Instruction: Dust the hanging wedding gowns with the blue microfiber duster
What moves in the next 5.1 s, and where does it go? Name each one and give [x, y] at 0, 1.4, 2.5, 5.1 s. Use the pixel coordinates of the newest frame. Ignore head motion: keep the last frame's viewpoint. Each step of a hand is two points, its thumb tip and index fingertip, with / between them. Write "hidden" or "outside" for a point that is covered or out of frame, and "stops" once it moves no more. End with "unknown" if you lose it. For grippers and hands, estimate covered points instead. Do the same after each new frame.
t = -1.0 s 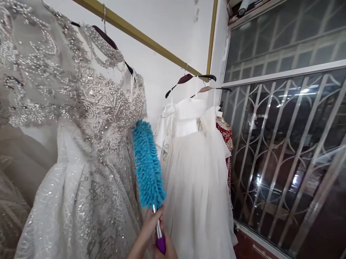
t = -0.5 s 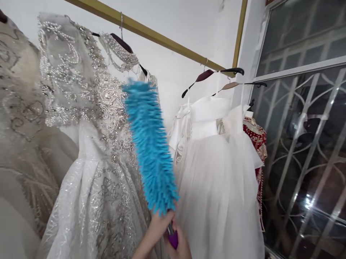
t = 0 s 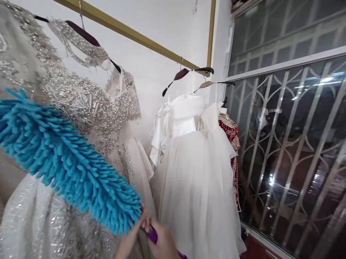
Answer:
blue microfiber duster with purple handle: [84, 176] [210, 147] [229, 135] [143, 170]
left hand: [148, 209]/[144, 210] [229, 175]/[227, 182] [243, 149]/[240, 154] [178, 199]/[181, 207]
right hand: [151, 242]/[145, 234] [219, 200]/[217, 186] [234, 164]/[232, 159] [174, 242]/[162, 231]

